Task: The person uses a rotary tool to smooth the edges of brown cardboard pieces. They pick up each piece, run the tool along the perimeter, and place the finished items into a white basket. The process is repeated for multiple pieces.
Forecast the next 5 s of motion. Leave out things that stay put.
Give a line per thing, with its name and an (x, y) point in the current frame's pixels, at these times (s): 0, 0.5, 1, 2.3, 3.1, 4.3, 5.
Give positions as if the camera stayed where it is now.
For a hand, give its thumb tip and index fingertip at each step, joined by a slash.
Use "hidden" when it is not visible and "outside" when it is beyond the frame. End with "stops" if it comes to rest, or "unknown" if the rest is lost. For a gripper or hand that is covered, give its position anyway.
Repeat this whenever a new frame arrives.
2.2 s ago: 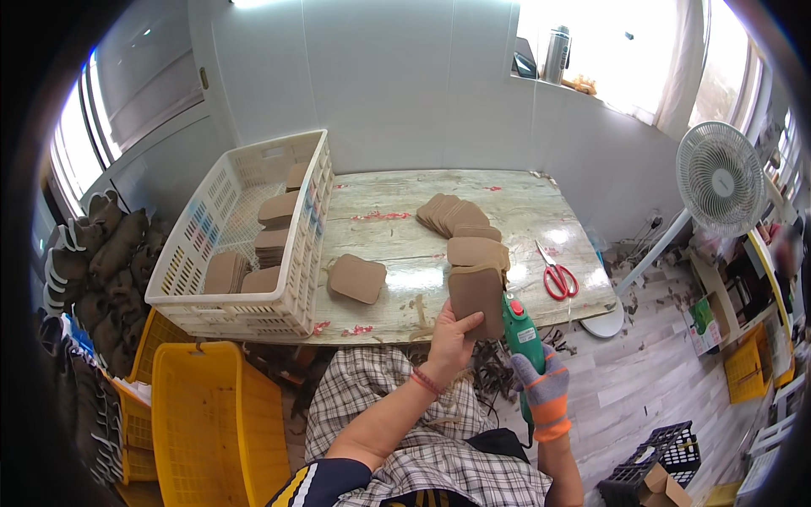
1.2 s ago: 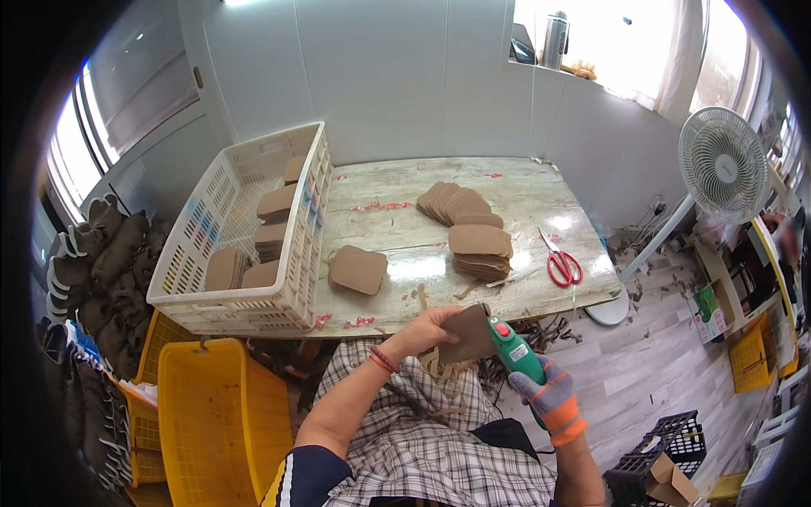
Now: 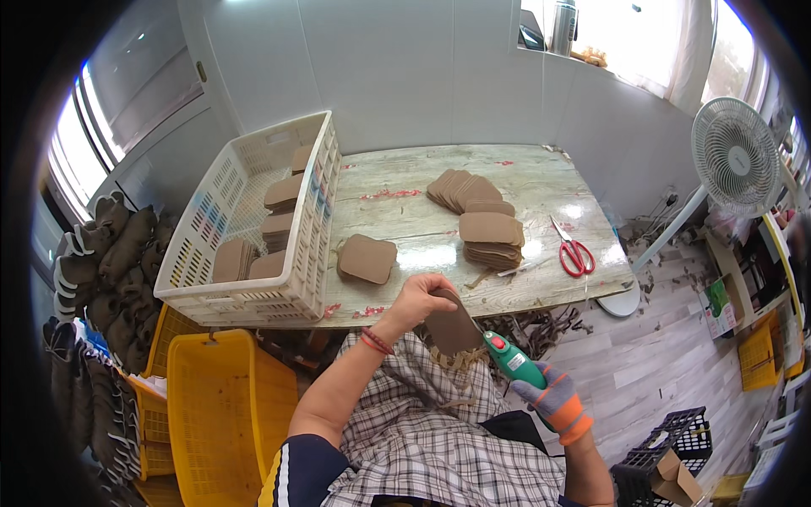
green electric cutter: (514, 364) (509, 358) (519, 339) (525, 334) (533, 321) (524, 349) (517, 359)
brown rounded piece: (451, 326) (462, 341) (380, 259) (368, 255) stops
brown rounded piece: (490, 228) (490, 228) (490, 228) (455, 242) (483, 282) (469, 332) (451, 328)
left hand: (454, 308)/(457, 297) (465, 329)/(477, 299) (370, 247)/(364, 224) (459, 251)/(450, 236) (489, 295)/(485, 270) (460, 336)/(469, 317) (450, 317)/(457, 301)
right hand: (513, 387)/(522, 371) (506, 379)/(517, 364) (515, 363)/(522, 351) (518, 355)/(527, 347) (524, 345)/(535, 332) (518, 370)/(527, 356) (517, 379)/(521, 368)

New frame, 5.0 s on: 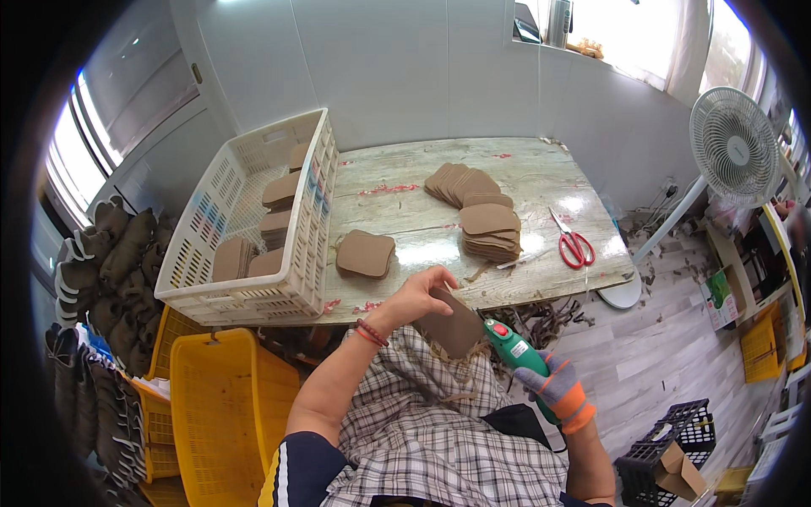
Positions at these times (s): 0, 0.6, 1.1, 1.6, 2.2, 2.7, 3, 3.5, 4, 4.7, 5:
green electric cutter: (517, 352) (505, 351) (495, 347) (517, 341) (518, 342) (528, 337) (527, 324) (525, 322) (539, 307) (535, 338) (532, 336)
brown rounded piece: (450, 322) (448, 325) (454, 354) (366, 250) stops
brown rounded piece: (489, 218) (489, 218) (489, 218) (489, 218) (493, 225) (473, 225) (461, 248) (473, 258) (493, 277) (478, 301) (478, 314)
left hand: (449, 311)/(455, 295) (450, 307)/(454, 276) (460, 337)/(475, 295) (372, 222)/(369, 201) (482, 232)/(471, 213) (471, 239)/(459, 235) (461, 259)/(453, 245) (474, 269)/(468, 253) (495, 292)/(491, 272) (468, 310)/(480, 289) (469, 316)/(473, 300)
right hand: (517, 372)/(521, 361) (503, 375)/(512, 358) (494, 371)/(502, 356) (514, 362)/(522, 353) (514, 360)/(524, 353) (521, 356)/(530, 349) (518, 345)/(531, 333) (515, 344)/(528, 330) (529, 329)/(540, 317) (530, 360)/(540, 346) (529, 358)/(535, 345)

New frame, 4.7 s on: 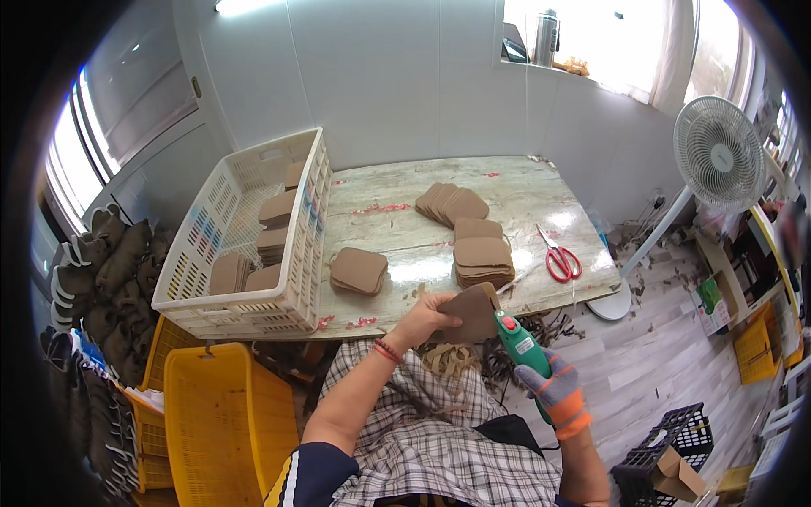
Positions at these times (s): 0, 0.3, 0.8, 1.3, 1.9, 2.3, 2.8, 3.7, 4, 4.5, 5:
green electric cutter: (523, 349) (521, 347) (516, 352) (503, 362) (485, 361) (508, 356) (490, 361) (450, 354) (450, 357) (446, 360) (481, 359)
brown rounded piece: (468, 316) (468, 328) (452, 325) (449, 335) (451, 375) (362, 267) hidden hidden hidden hidden hidden
stack of brown pieces: hidden hidden hidden hidden hidden hidden (362, 277) (372, 336) (379, 340) (381, 348) (353, 302)
left hand: (458, 324)/(469, 304) (459, 329)/(463, 314) (447, 312)/(446, 304) (453, 317)/(454, 312) (459, 360)/(463, 353) (340, 250)/(337, 233) (356, 293)/(362, 260) (366, 333)/(367, 313) (376, 336)/(377, 318) (385, 347)/(390, 330) (351, 302)/(347, 266)
right hand: (519, 370)/(529, 357) (518, 368)/(524, 356) (513, 374)/(520, 361) (501, 384)/(511, 368) (483, 384)/(493, 368) (504, 375)/(513, 365) (488, 378)/(500, 368) (452, 376)/(465, 345) (455, 384)/(468, 349) (449, 388)/(461, 350) (478, 382)/(492, 355)

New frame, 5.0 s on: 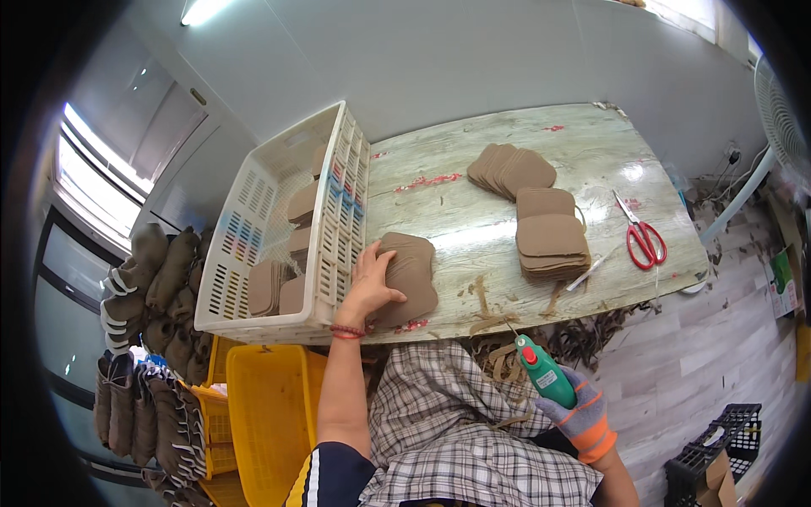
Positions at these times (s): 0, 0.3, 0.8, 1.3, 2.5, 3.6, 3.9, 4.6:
green electric cutter: (544, 375) (545, 375) (541, 373) (558, 365) (552, 341) (539, 361) (552, 370) (530, 332)
stack of brown pieces: (405, 294) (418, 298) (424, 303) (238, 258) (263, 285) (251, 303) stops
stack of brown pieces: (407, 255) (407, 255) (407, 255) (407, 255) (407, 255) (407, 255) (416, 266) (428, 282)
left hand: (402, 298)/(394, 255) (414, 306)/(406, 267) (415, 312)/(425, 287) (251, 266)/(246, 227) (256, 280)/(253, 285) (366, 261)/(377, 237) (412, 279)/(417, 235) (418, 292)/(422, 275)
right hand: (536, 406)/(557, 370) (538, 405)/(559, 372) (536, 402)/(555, 372) (552, 391)/(567, 366) (550, 365)/(560, 352) (530, 388)/(552, 360) (541, 397)/(564, 370) (522, 355)/(544, 334)

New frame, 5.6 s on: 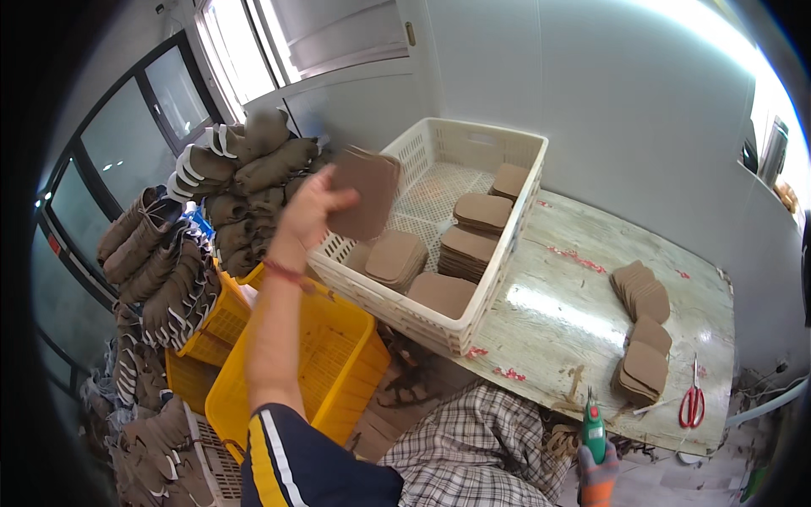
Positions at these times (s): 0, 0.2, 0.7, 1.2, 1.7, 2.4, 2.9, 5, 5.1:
green electric cutter: (593, 432) (584, 444) (590, 449) (581, 456) (586, 479) (614, 464) (625, 470) (596, 496) (594, 496)
brown rounded piece: (645, 366) (645, 366) (645, 366) (645, 366) (645, 365) (624, 369) (630, 386) (571, 433) (570, 433)
stack of brown pieces: (362, 194) (335, 222) (343, 262) (361, 253) stops
left hand: (367, 205)/(374, 177) (330, 212)/(332, 206) (339, 255)/(332, 258) (439, 206)/(442, 201) (632, 365)/(637, 343) (618, 379)/(618, 362) (620, 396)/(624, 379) (574, 418)/(582, 410) (573, 419)/(581, 411)
right hand: (583, 450)/(596, 441) (576, 460)/(585, 454) (578, 464)/(592, 456) (565, 475)/(587, 465) (570, 493)/(592, 485) (593, 480)/(613, 471) (603, 487)/(625, 476) outside/(592, 503) outside/(590, 504)

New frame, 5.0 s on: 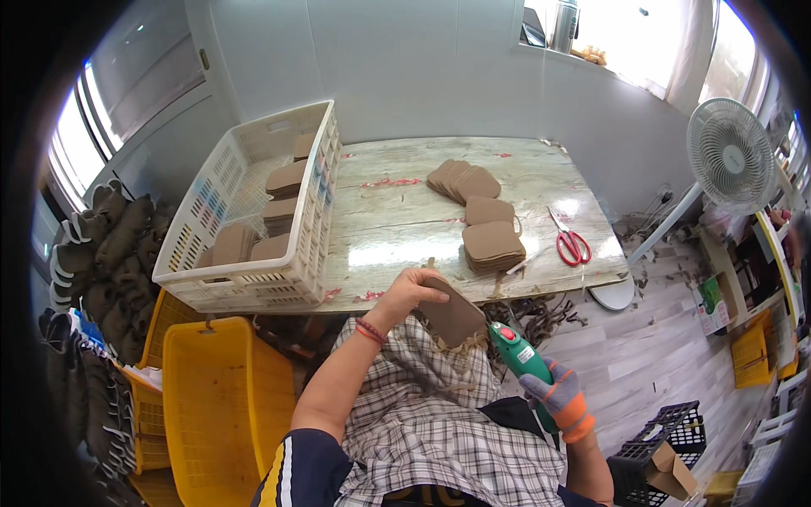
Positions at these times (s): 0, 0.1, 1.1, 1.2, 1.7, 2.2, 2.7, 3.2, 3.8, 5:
green electric cutter: (521, 356) (519, 357) (503, 354) (505, 342) (515, 343) (527, 327) (517, 342) (513, 336) (517, 328) (537, 326)
brown rounded piece: (450, 313) (450, 314) (458, 354) (464, 350) (432, 288) (462, 285) (457, 291) (457, 294) (472, 306) (387, 261)
left hand: (446, 300)/(448, 289) (445, 301)/(448, 290) (466, 342)/(477, 329) (467, 332)/(478, 315) (420, 294)/(420, 280) (460, 299)/(458, 282) (456, 292)/(462, 282) (458, 296)/(466, 286) (471, 306)/(479, 294) (448, 243)/(442, 219)
right hand: (521, 380)/(526, 367) (521, 381)/(524, 368) (504, 379)/(511, 362) (505, 366)/(513, 351) (510, 367)/(521, 354) (518, 348)/(531, 337) (509, 368)/(526, 350) (506, 363)/(524, 344) (507, 355)/(524, 338) (529, 344)/(542, 337)

